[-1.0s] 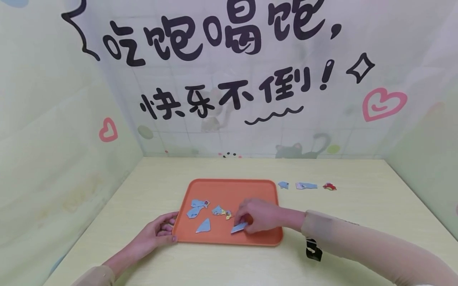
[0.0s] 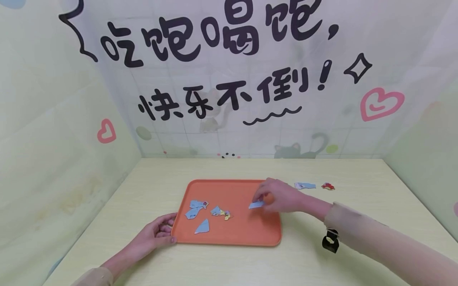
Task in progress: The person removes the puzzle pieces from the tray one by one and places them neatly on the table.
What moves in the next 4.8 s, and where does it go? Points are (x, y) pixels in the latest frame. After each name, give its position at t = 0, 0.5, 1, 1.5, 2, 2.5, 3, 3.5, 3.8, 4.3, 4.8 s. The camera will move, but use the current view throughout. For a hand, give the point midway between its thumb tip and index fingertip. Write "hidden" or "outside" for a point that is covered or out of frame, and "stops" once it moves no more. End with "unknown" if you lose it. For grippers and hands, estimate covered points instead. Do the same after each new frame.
narrow light blue puzzle piece: (257, 204) (278, 187) (305, 174) (330, 170) (343, 174) (346, 182) (350, 187) stops
right hand: (250, 205) (270, 187) (298, 175) (323, 171) (336, 175) (338, 182) (341, 187) (341, 187) (342, 187) (342, 188) (336, 181)

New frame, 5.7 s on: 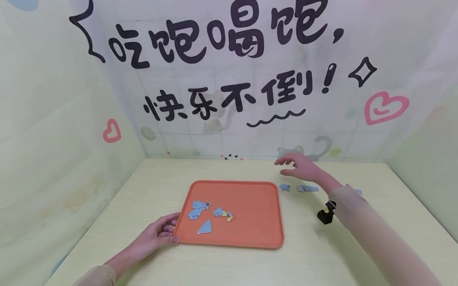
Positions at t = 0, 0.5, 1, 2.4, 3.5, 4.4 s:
blue and yellow puzzle piece: (223, 214) (223, 214) (223, 214) (221, 215) (245, 202) (280, 202)
right hand: (270, 167) (238, 172) (221, 191) (215, 216) (239, 203) (274, 202)

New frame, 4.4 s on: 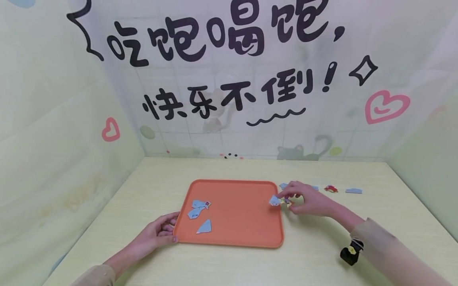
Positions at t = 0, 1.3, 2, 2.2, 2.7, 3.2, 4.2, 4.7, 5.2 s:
blue and yellow puzzle piece: (280, 202) (294, 213) stops
right hand: (274, 202) (288, 214) (287, 216) (287, 215) (287, 215) (283, 204) (236, 189) (214, 192) (200, 194)

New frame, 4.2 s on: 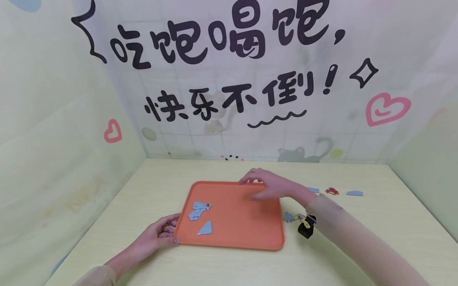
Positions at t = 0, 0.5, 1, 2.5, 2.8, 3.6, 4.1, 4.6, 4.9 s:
blue puzzle piece with a red spot: (203, 206) (203, 206) (203, 206) (202, 205) (205, 206) (217, 197) (237, 195) (261, 195) (279, 195)
right hand: (237, 191) (215, 193) (201, 196) (198, 206) (201, 207) (214, 198) (234, 196) (258, 196) (276, 198)

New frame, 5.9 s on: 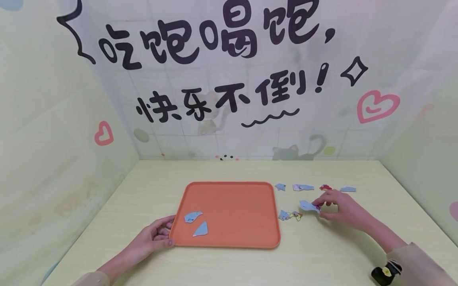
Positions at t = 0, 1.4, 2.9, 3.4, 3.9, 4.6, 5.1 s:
blue puzzle piece with a red spot: (310, 207) (316, 214) stops
right hand: (307, 209) (312, 216) (296, 201) (262, 201) (231, 210) (203, 223) (193, 230)

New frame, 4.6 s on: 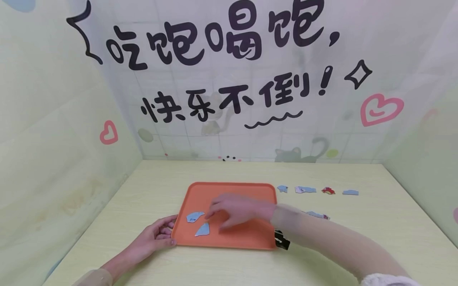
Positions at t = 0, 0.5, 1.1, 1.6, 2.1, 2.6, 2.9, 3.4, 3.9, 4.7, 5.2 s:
triangular light blue puzzle piece: (203, 230) (203, 230) (204, 229) (204, 230) (208, 222) (221, 209) (233, 199) (260, 188) (294, 185) (329, 195) (340, 204)
right hand: (205, 223) (195, 230) (196, 231) (197, 232) (200, 224) (213, 210) (226, 201) (253, 189) (283, 187) (318, 196) (328, 205)

